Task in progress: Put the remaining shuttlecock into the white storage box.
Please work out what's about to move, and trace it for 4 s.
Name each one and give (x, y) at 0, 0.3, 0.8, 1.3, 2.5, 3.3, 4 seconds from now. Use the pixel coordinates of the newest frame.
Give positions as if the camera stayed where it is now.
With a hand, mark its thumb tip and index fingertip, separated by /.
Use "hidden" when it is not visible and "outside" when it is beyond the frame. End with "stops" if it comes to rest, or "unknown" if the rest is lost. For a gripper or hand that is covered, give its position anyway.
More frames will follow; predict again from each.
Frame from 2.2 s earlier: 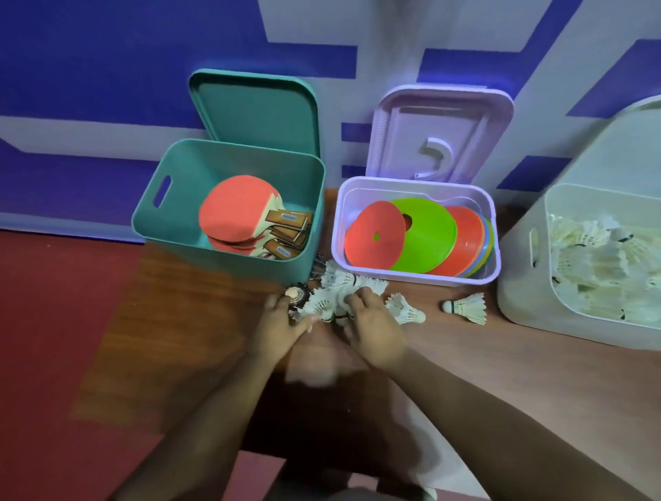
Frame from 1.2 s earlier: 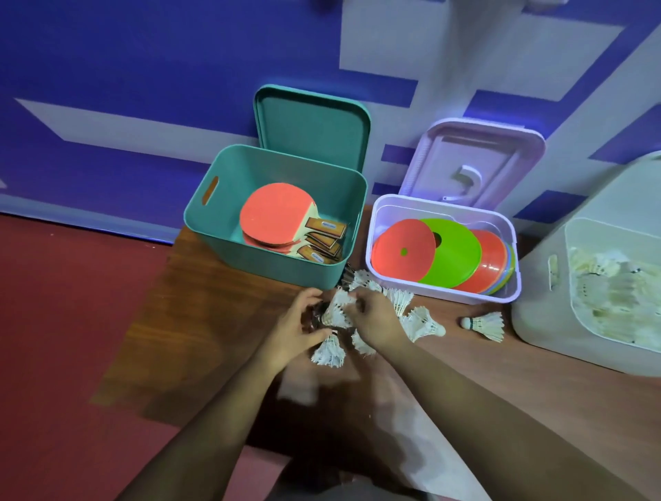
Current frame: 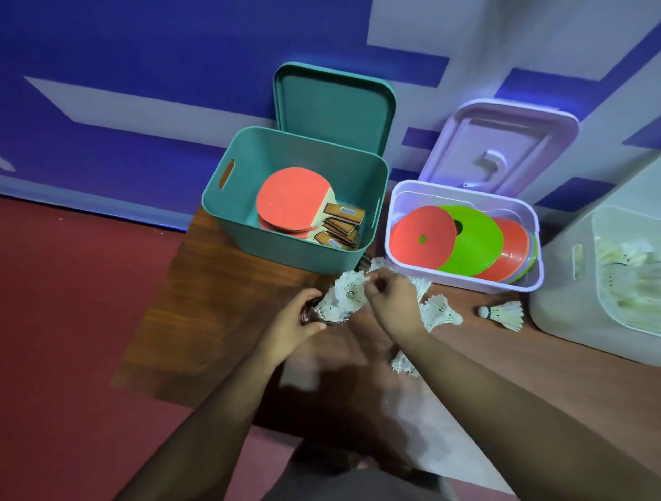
black-feathered shuttlecock: (310, 313) (327, 310) (340, 315) (346, 327) outside (645, 236) outside
white shuttlecock: (329, 307) (344, 306) (355, 309) (362, 320) outside outside outside
white shuttlecock: (350, 290) (368, 298) (367, 303) (377, 314) outside outside hidden
white shuttlecock: (404, 363) (404, 363) (404, 363) (439, 361) outside outside hidden
left hand: (323, 329)/(321, 297) (336, 331)/(335, 297) (350, 333)/(348, 299) (354, 346)/(352, 313) outside (621, 246)/(626, 224) (524, 281)/(529, 273)
right hand: (367, 283)/(362, 284) (378, 296)/(378, 298) (406, 324)/(410, 321) (400, 374)/(399, 350) outside outside (629, 302)/(618, 283)

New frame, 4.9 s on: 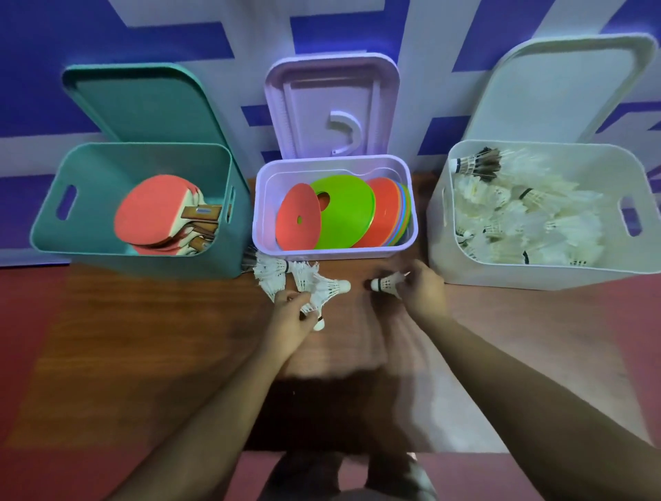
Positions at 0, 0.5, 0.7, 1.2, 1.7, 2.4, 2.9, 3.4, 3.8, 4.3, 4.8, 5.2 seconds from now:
white shuttlecock: (389, 283) (330, 267) (310, 275) (273, 291) (277, 291) (277, 302) (249, 300) (237, 312) (263, 297) (415, 237) (566, 215) (545, 195)
white shuttlecock: (313, 309) (296, 293) (288, 300) (274, 299) (280, 299) (276, 316) (259, 316) (245, 326) (265, 302) (382, 238) (513, 211) (503, 198)
white shuttlecock: (330, 288) (307, 295) (295, 299) (273, 296) (273, 295) (274, 306) (247, 307) (234, 318) (261, 300) (403, 239) hidden hidden
white shuttlecock: (304, 275) hidden hidden hidden hidden hidden (309, 277) (313, 304) (299, 251) (442, 214) (568, 221) (541, 203)
left hand: (311, 315)/(308, 300) (290, 317)/(286, 272) (276, 322)/(274, 296) (264, 321)/(262, 294) (263, 326)/(267, 294) (275, 325)/(275, 290) (250, 328)/(247, 294) (239, 339)/(233, 307) (267, 324)/(259, 288) (412, 259)/(399, 224) (563, 230)/(549, 193) (537, 207)/(532, 182)
right hand: (402, 280)/(405, 278) (346, 268)/(338, 252) (325, 279)/(321, 259) (289, 282)/(277, 256) (280, 322)/(288, 279) (307, 272)/(319, 276) (287, 279)/(296, 270) (297, 298)/(302, 299) (295, 258)/(304, 257) (477, 214)/(481, 213) (618, 227)/(619, 222) (585, 205)/(582, 194)

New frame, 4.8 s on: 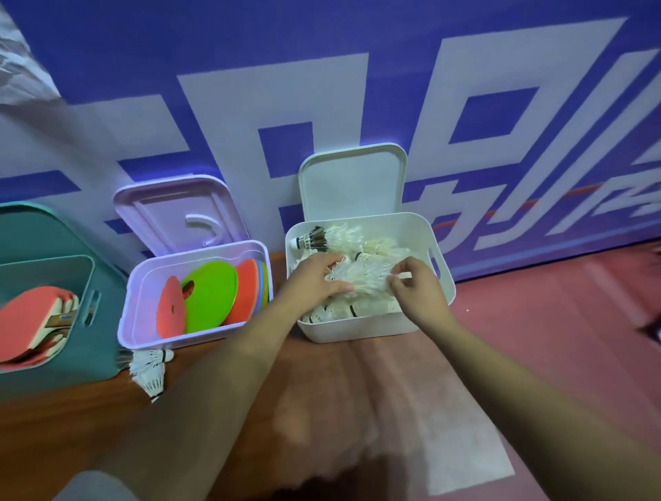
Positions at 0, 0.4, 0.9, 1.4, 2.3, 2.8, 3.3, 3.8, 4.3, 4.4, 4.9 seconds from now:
black-feathered shuttlecock: (124, 359) (124, 359) (124, 359) (124, 359) (124, 359) (124, 359) (124, 359) (121, 360) (132, 411) (126, 426) (134, 436)
white shuttlecock: (356, 275) (359, 259) hidden hidden hidden hidden hidden hidden hidden hidden hidden
white shuttlecock: (343, 274) (347, 262) (333, 258) stops
white shuttlecock: (380, 276) (376, 260) hidden hidden hidden hidden hidden hidden hidden hidden hidden
white shuttlecock: (151, 381) (151, 381) (151, 381) (151, 381) (108, 415) (91, 422) (67, 419) (40, 416) (51, 426) (49, 429) (43, 472)
white shuttlecock: (150, 358) (150, 358) (150, 358) (150, 358) (137, 376) (142, 394) (86, 388) (64, 401) (69, 409) (66, 412) (52, 453)
left hand: (353, 287)/(346, 260) (355, 269)/(350, 249) (289, 256)/(291, 248) (106, 400)/(107, 396) (114, 422)/(114, 413) (94, 436)/(92, 422) (72, 435)/(70, 412) (42, 433)/(51, 406) (56, 442)/(60, 418) (53, 445)/(59, 420) (54, 487)/(48, 466)
right hand: (392, 278)/(392, 274) (384, 263)/(386, 253) (349, 249)/(355, 230) (173, 356)/(181, 341) (124, 393)/(122, 368) (124, 414)/(113, 379) (59, 410)/(69, 407) (113, 387)/(119, 352) (136, 409)/(147, 389) (130, 408)/(140, 380) (110, 456)/(107, 433)

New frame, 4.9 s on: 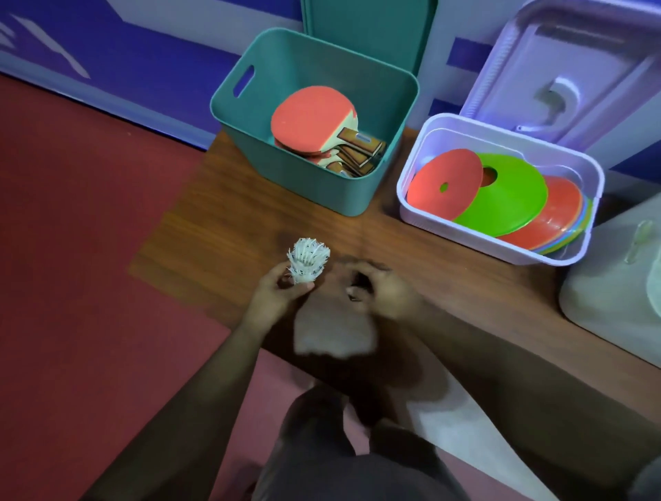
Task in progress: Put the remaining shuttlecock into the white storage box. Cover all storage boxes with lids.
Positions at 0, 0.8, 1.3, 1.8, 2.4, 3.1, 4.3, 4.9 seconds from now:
black-feathered shuttlecock: (360, 283) outside outside outside outside outside outside hidden
white shuttlecock: (305, 269) (599, 254) outside outside outside outside outside hidden
white shuttlecock: (309, 256) (629, 252) outside outside outside outside outside hidden
left hand: (311, 288)/(307, 266) (608, 284)/(614, 241) outside outside outside outside outside outside
right hand: (350, 291)/(348, 268) outside outside outside outside outside outside outside

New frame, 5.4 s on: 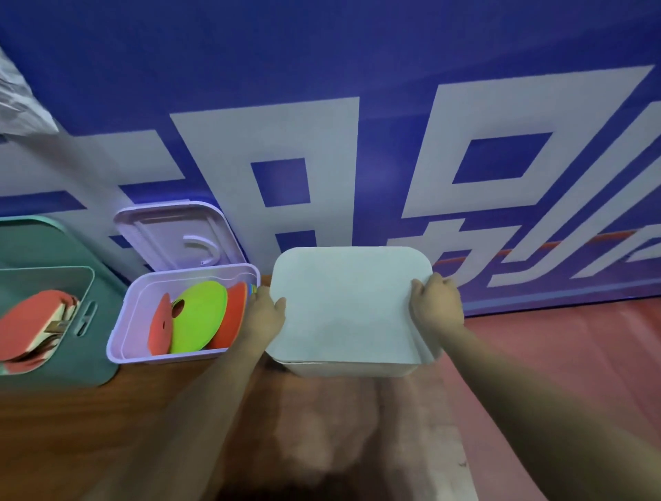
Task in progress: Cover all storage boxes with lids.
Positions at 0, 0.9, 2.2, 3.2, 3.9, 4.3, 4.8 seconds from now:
white box lid: (349, 305) (350, 308) (381, 299) stops
purple lid with handle: (180, 237) (180, 237) (180, 237) (141, 228) (155, 305) (170, 310) (185, 308)
left hand: (280, 301)/(268, 299) (280, 305)/(270, 284) (131, 270)/(117, 267) (66, 202)/(79, 205) (74, 310)/(69, 294) (99, 320)/(75, 317) (132, 323)/(107, 310)
right hand: (418, 280)/(431, 287) (416, 282)/(422, 264) (235, 246)/(262, 234) (143, 188)/(188, 197) (205, 283)/(209, 269) (222, 282)/(219, 284) (223, 287)/(247, 275)

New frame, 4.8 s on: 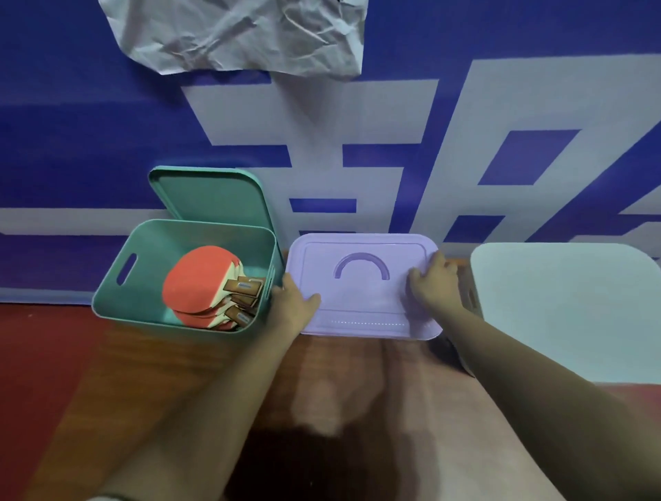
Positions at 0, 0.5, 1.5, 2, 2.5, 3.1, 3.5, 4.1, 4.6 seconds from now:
green box lid: (212, 197) (212, 197) (212, 197) (212, 197) (229, 198) (210, 184) (151, 204) (205, 264) (226, 278)
left hand: (317, 294)/(285, 275) (322, 299)/(292, 280) (277, 269)/(266, 261) (116, 259)/(103, 247) (147, 196)/(137, 181) (94, 159)/(106, 149) (53, 204)/(70, 196) (81, 263)/(75, 263) (116, 264)/(114, 268)
right hand: (416, 269)/(436, 258) (418, 273)/(433, 263) (363, 274)/(391, 258) (256, 249)/(291, 231) (225, 195)/(265, 188) (195, 156)/(226, 165) (170, 184)/(179, 195) (229, 263)/(228, 254) (267, 263)/(278, 273)

